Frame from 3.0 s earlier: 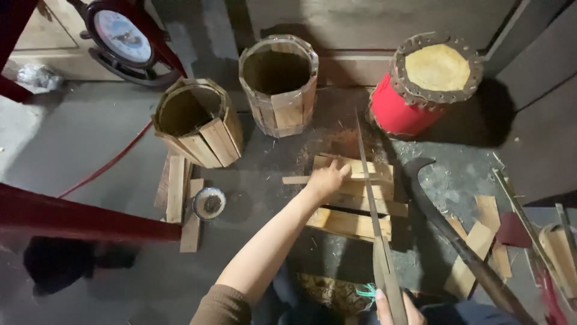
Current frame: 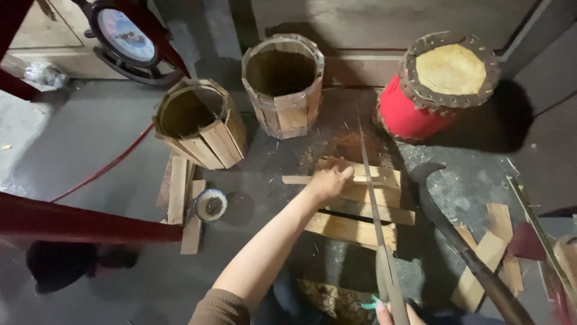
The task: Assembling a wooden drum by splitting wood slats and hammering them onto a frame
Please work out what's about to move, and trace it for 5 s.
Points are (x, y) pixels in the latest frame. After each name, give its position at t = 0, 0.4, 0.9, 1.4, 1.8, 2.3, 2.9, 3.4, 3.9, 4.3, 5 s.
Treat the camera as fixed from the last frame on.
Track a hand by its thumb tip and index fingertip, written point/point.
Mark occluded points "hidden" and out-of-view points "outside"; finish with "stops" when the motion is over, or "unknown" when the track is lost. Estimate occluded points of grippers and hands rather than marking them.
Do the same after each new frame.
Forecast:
hand saw: (380, 235) (377, 231) (376, 234) (377, 227) (376, 228) stops
notched wooden slat: (347, 180) (344, 180) (341, 179) (338, 181) (337, 181) (332, 183) stops
left hand: (345, 178)/(348, 173) (342, 180)/(348, 172) (343, 181)/(346, 175) (343, 183)/(347, 175) (342, 185)/(347, 174) (338, 185)/(347, 175) (344, 182)/(347, 176) (337, 184)/(346, 173) stops
right hand: (384, 309)/(386, 318) (381, 310)/(385, 310) (377, 313)/(379, 323) (380, 308)/(380, 321) (376, 312)/(378, 322) (374, 312)/(376, 319) (375, 310)/(376, 315) (379, 314)/(379, 321) (374, 305)/(377, 313) (372, 309)/(375, 311) (368, 314)/(372, 318)

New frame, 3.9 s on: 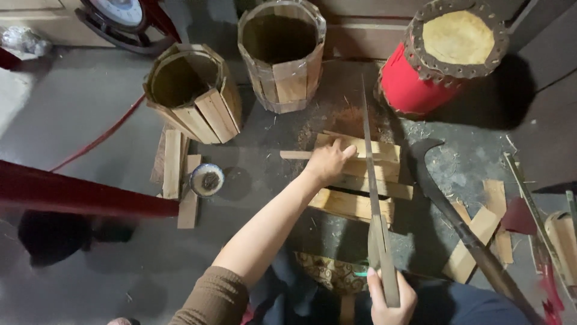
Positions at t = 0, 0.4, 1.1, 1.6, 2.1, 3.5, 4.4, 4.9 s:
right hand: (372, 275)/(374, 283) (369, 279)/(372, 280) (366, 283)/(369, 287) (363, 279)/(366, 284) (359, 285)/(364, 290) (371, 279)/(372, 283) (376, 283)/(377, 292) (369, 277)/(369, 286)

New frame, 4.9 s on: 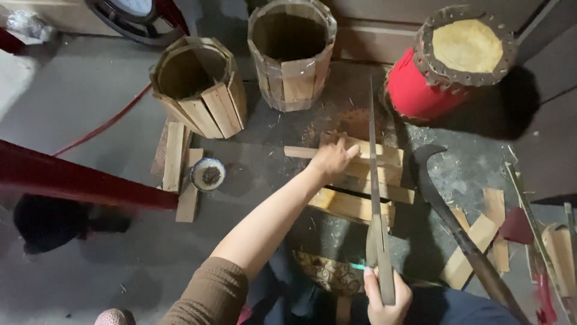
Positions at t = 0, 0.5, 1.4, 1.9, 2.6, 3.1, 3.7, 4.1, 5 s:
hand saw: (376, 197) (377, 195) (381, 196) (433, 222) (571, 292) (539, 248) (546, 210) (540, 209) (532, 201)
notched wooden slat: (337, 156) (337, 152) (337, 154) (335, 151) (328, 154) (329, 159) (288, 190) (290, 201) (254, 177)
left hand: (345, 156)/(352, 149) (344, 154)/(351, 144) (343, 156)/(351, 145) (336, 153)/(346, 143) (326, 159)/(345, 147) (326, 166)/(339, 148) (280, 202)/(290, 180) (289, 209)/(300, 189) (262, 179)/(252, 155)
right hand: (370, 274)/(369, 284) (374, 276)/(377, 277) (370, 282)/(373, 283) (394, 290)/(397, 292) outside (522, 324)/(537, 313) (541, 286)/(546, 273) (519, 264)/(524, 252) (521, 236)/(523, 225)

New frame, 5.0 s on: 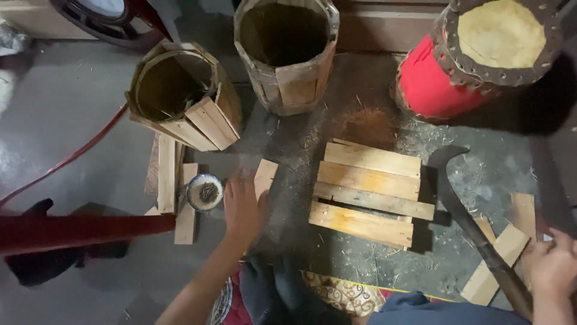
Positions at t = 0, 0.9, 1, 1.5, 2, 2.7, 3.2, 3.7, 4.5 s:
notched wooden slat: (256, 194) (264, 205) stops
taped wooden drum shell with purple string: (286, 52) (311, 26) (325, 15) (380, 167) (373, 188) (381, 206) (381, 202) (390, 204) (397, 209)
sandpaper piece with printed back: (542, 227) (514, 232) (515, 233) (537, 245) (513, 300) (373, 279) stops
left hand: (265, 194)/(253, 169) (314, 77)/(318, 67) (318, 75)/(309, 67) (342, 226)/(340, 212) (324, 237)/(323, 209) (332, 234)/(334, 215) (330, 233)/(333, 211) (342, 238)/(291, 186) (467, 223)/(446, 212)
right hand: (549, 243)/(551, 231) (526, 252)/(533, 241) (528, 252)/(536, 242) (562, 266)/(571, 257) (570, 323)/outside (410, 252)/(445, 249) (428, 247)/(439, 248) (414, 244)/(441, 249) (416, 232)/(448, 247)

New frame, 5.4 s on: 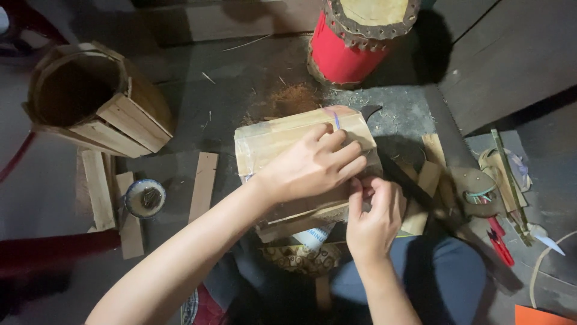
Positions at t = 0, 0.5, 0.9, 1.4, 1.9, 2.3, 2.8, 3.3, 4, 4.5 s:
taped wooden drum shell with purple string: (307, 167) (305, 169) (303, 166) (306, 169) (317, 167) (315, 169) (313, 157) (318, 159) (322, 167) (297, 166)
left hand: (360, 166)/(352, 158) (356, 168)/(374, 156) (329, 218)/(361, 176) (270, 184)/(273, 180) (286, 210)/(286, 200) (278, 201)/(278, 185) (300, 212)/(288, 200) (296, 203)/(286, 202) (280, 178)/(249, 148) (239, 154)/(227, 132)
right hand: (351, 180)/(363, 187) (353, 187)/(357, 194) (325, 238)/(339, 213) (307, 244)/(324, 219) (313, 243)/(328, 224) (406, 213)/(402, 206) (375, 182)/(368, 193) (398, 185)/(375, 188) (324, 237)/(334, 224) (411, 209)/(418, 203)

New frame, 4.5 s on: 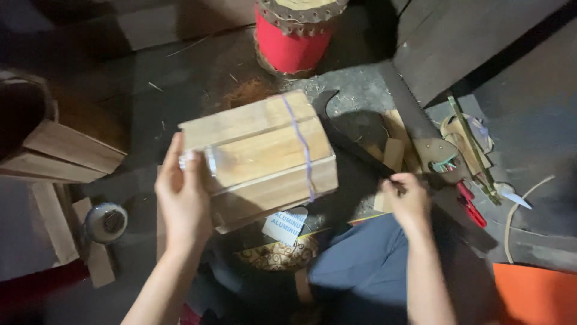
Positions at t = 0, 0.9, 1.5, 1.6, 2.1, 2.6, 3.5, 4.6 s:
taped wooden drum shell with purple string: (260, 160) (246, 158) (239, 135) (239, 136) (245, 136) (251, 141) (258, 151) (129, 46)
claw hammer: hidden hidden hidden hidden hidden (478, 300) (412, 136) (397, 151)
left hand: (195, 156)/(182, 135) (189, 168)/(174, 144) (184, 140)/(171, 121) (183, 142)/(175, 121) (192, 142)/(183, 122) (200, 146)/(181, 125) (205, 166)/(179, 141) (169, 72)/(157, 63)
right hand: (388, 187)/(394, 181) (436, 312)/(434, 302) (434, 295)/(437, 292) (421, 303)/(430, 295) (413, 307)/(426, 303) (488, 312)/(480, 313) (400, 120)/(412, 113) (311, 202)/(314, 202)

